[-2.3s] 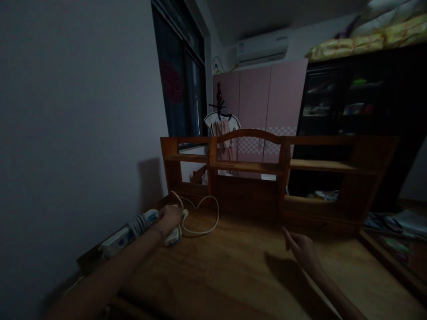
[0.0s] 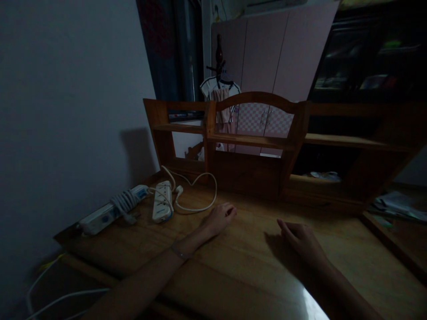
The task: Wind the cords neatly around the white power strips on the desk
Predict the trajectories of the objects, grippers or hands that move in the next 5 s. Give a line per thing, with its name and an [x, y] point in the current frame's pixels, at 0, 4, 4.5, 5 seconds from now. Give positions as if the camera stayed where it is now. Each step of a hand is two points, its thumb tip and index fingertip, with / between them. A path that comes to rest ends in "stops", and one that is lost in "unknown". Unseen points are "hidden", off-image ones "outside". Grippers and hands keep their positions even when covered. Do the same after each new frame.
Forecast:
short white power strip with cream cord: [163, 201] hidden [232, 193] [246, 210]

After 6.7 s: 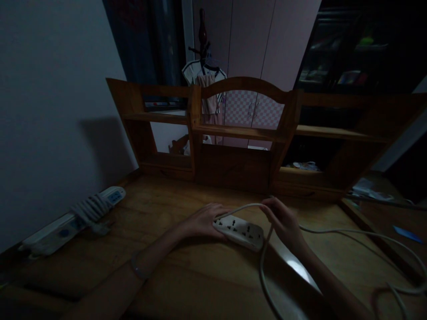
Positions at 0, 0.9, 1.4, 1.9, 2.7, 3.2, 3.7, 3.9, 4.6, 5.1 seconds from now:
short white power strip with cream cord: [233, 228] [240, 215] [228, 198] [226, 198] [226, 197] [240, 215] [259, 247] [255, 238] [246, 218] [245, 220]
left hand: [226, 242]/[235, 210] [235, 232]/[233, 197] [230, 212]/[223, 183] [230, 211]/[223, 184] [226, 210]/[227, 186] [235, 229]/[248, 205] [245, 259]/[260, 236] [242, 252]/[256, 228] [242, 237]/[240, 200] [241, 239]/[243, 202]
right hand: [264, 208]/[262, 209] [267, 202]/[262, 209] [257, 210]/[252, 204] [263, 198]/[257, 196] [267, 221]/[253, 214] [273, 218]/[258, 212] [284, 208]/[277, 203] [282, 203]/[276, 199] [271, 215]/[265, 219] [268, 214]/[265, 218]

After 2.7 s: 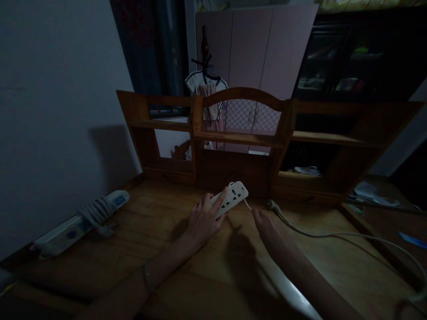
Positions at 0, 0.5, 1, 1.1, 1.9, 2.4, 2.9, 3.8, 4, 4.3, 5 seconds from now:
short white power strip with cream cord: [225, 201] [238, 218] [256, 249] [252, 240] [244, 221] [243, 223] [242, 220] [238, 215] [237, 213] [230, 205] [228, 207]
left hand: [225, 213]/[226, 190] [234, 232]/[246, 208] [243, 261]/[257, 237] [240, 255]/[253, 230] [240, 240]/[238, 203] [240, 242]/[241, 205] [239, 237]/[239, 203] [240, 235]/[229, 194] [240, 230]/[227, 193] [232, 219]/[219, 188] [226, 220]/[231, 194]
right hand: [265, 225]/[252, 218] [269, 220]/[255, 214] [279, 211]/[273, 206] [278, 207]/[273, 203] [269, 218]/[264, 222] [266, 218]/[264, 221] [266, 218]/[259, 215] [258, 210]/[257, 213] [255, 211]/[252, 216] [254, 212]/[251, 210] [255, 232]/[250, 236]

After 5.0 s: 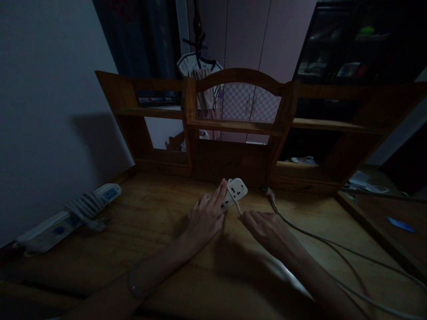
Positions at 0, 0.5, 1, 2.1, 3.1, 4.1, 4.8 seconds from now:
short white power strip with cream cord: [225, 198] [229, 210] [236, 224] [238, 208] [221, 194] [250, 241] [221, 191]
left hand: [223, 211]/[227, 184] [225, 220]/[242, 198] [232, 227]/[249, 209] [237, 225]/[231, 190] [221, 205]/[221, 180] [237, 246]/[257, 244] [228, 210]/[210, 179]
right hand: [252, 222]/[248, 226] [252, 223]/[249, 222] [256, 230]/[255, 223] [257, 208]/[257, 211] [253, 219]/[247, 215] [262, 229]/[260, 224] [258, 207]/[252, 193]

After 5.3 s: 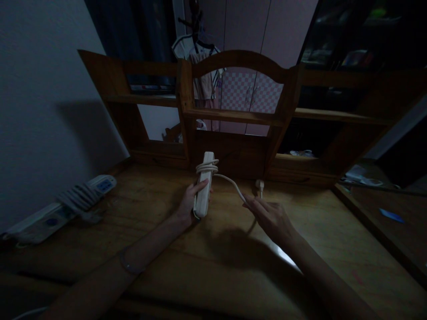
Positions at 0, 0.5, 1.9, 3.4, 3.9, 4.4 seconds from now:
short white power strip with cream cord: [205, 185] [224, 203] [246, 231] [240, 219] [239, 207] [208, 188]
left hand: [208, 182]/[210, 184] [230, 205]/[232, 188] [237, 238]/[259, 241] [234, 237]/[223, 197] [234, 227]/[226, 187] [210, 184]/[214, 182]
right hand: [251, 210]/[242, 198] [252, 220]/[241, 211] [254, 221]/[257, 219] [251, 212]/[248, 211] [251, 211]/[247, 207] [240, 208]/[239, 204]

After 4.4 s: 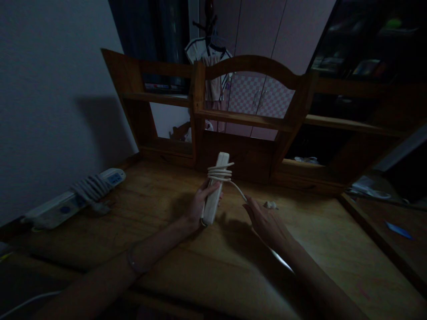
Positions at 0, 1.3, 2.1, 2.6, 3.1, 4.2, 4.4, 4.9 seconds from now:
short white power strip with cream cord: [216, 188] [237, 201] [233, 204] [225, 199] [233, 211] [241, 219] stops
left hand: [219, 184]/[222, 182] [242, 217]/[234, 185] [237, 220]/[230, 188] [229, 210]/[221, 186] [236, 228]/[236, 197] [250, 234]/[235, 186] [247, 227]/[230, 184] [248, 229]/[229, 185]
right hand: [246, 210]/[245, 206] [254, 218]/[252, 214] [246, 222]/[244, 219] [255, 216]/[250, 216] [255, 218]/[242, 212] [266, 212]/[251, 201] [269, 206]/[256, 197] [265, 207]/[272, 182]

